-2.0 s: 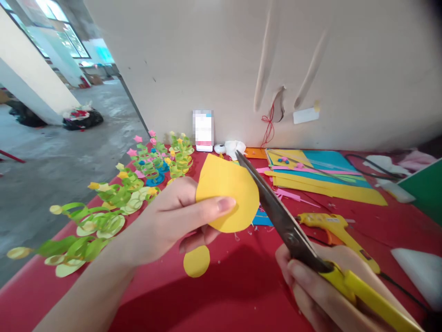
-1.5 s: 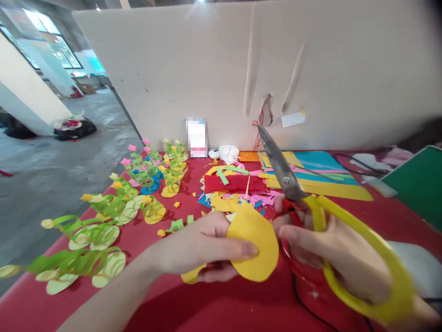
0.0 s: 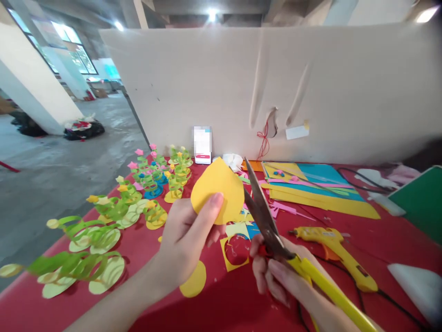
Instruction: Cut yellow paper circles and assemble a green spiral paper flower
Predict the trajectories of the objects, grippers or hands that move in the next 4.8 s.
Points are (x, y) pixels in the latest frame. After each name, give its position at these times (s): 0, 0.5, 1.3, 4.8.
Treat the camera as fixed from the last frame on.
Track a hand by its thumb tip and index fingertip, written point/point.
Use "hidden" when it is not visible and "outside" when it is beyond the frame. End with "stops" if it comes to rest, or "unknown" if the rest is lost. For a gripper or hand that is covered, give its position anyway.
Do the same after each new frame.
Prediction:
scissors with yellow and red handles: (283, 253) (286, 263) (286, 266) (291, 266)
layered yellow paper cutout: (218, 192) (232, 209) stops
left hand: (216, 198)/(213, 239) (230, 217)/(229, 259) (234, 223)/(234, 262) (231, 218)/(223, 271)
right hand: (265, 255)/(253, 254) (261, 263)/(251, 267) (263, 269)/(248, 271) (261, 273)/(259, 274)

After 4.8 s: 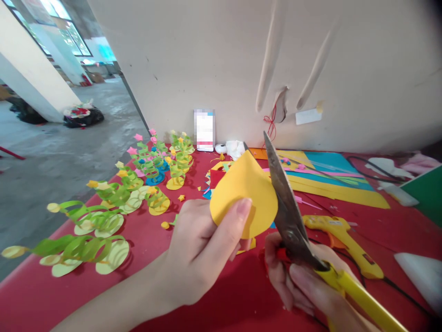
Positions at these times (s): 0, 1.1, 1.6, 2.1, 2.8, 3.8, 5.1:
scissors with yellow and red handles: (305, 255) hidden hidden hidden (308, 256) (302, 249) (295, 244)
layered yellow paper cutout: (244, 196) (241, 194) (241, 195) (242, 196) (238, 193) (227, 186) (245, 213)
left hand: (242, 204)/(233, 259) (239, 201)/(227, 250) (240, 200)/(230, 257) (239, 203)/(226, 258) (238, 194)/(214, 253) (226, 187)/(205, 229) (249, 211)/(219, 245)

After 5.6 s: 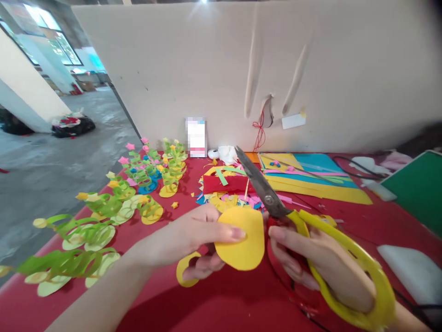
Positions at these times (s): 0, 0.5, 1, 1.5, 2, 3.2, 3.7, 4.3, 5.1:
scissors with yellow and red handles: (283, 216) (297, 218) (299, 215) (294, 225) (278, 249) (280, 252) (281, 253) (280, 256) (286, 253)
layered yellow paper cutout: (240, 238) (259, 246) (260, 240) (231, 209) (223, 196) (227, 203) (226, 204) (223, 201) (230, 209)
left hand: (244, 233)/(217, 264) (258, 235)/(240, 277) (268, 243)/(250, 284) (234, 211)/(224, 266) (223, 201)/(225, 248) (230, 208)/(231, 263) (228, 207)/(232, 258) (227, 204)/(221, 261) (233, 215)/(218, 273)
right hand: (264, 226)/(296, 271) (275, 231)/(314, 289) (276, 230)/(311, 283) (266, 245)/(254, 222) (259, 255)/(249, 267) (259, 254)/(248, 260) (262, 253)/(252, 264) (258, 258)/(246, 260) (261, 254)/(247, 256)

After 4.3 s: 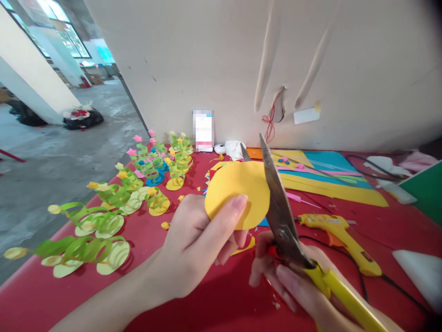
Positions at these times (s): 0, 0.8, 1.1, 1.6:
layered yellow paper cutout: (238, 195) (245, 204) (244, 205) (240, 203)
left hand: (243, 198)/(235, 257) (249, 210)/(232, 269) (252, 207)/(232, 268) (249, 207)/(229, 268)
right hand: (270, 256)/(257, 257) (273, 252)/(258, 253) (275, 255)/(259, 258) (277, 253)/(270, 269)

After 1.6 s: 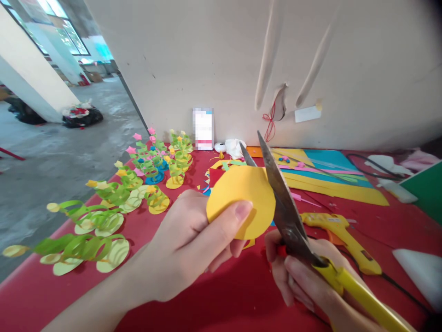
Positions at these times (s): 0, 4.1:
layered yellow paper cutout: (241, 201) (231, 214)
left hand: (250, 206)/(229, 268) (236, 214)/(194, 263)

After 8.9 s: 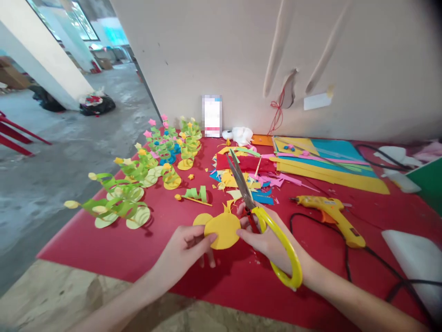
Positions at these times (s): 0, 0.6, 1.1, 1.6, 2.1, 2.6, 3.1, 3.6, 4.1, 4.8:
scissors with yellow and red handles: (254, 210) (264, 236) (263, 246) (262, 250) stops
layered yellow paper cutout: (223, 231) (201, 226) (202, 229) (199, 228) (189, 227) (179, 224) (170, 225) stops
yellow paper flower stem with green spiral: (195, 196) (195, 196) (195, 196) (195, 196) (195, 196) (196, 190) (216, 163) (235, 161) (240, 159) (254, 177)
left hand: (217, 236)/(215, 251) (187, 220)/(186, 217) (198, 238)/(203, 230) (201, 237)/(210, 228) (193, 235)/(201, 221) (186, 226)/(195, 218) (186, 159)/(190, 147) (218, 166)/(216, 175) (231, 182)/(243, 186) (253, 206)/(253, 210)
right hand: (237, 226)/(239, 217) (283, 246)/(262, 238) (295, 247)/(266, 233) (284, 248)/(261, 233) (236, 223)/(230, 221) (203, 199)/(205, 197) (226, 194)/(227, 203) (245, 183)/(245, 191) (242, 188)/(241, 198) (260, 185)/(260, 182)

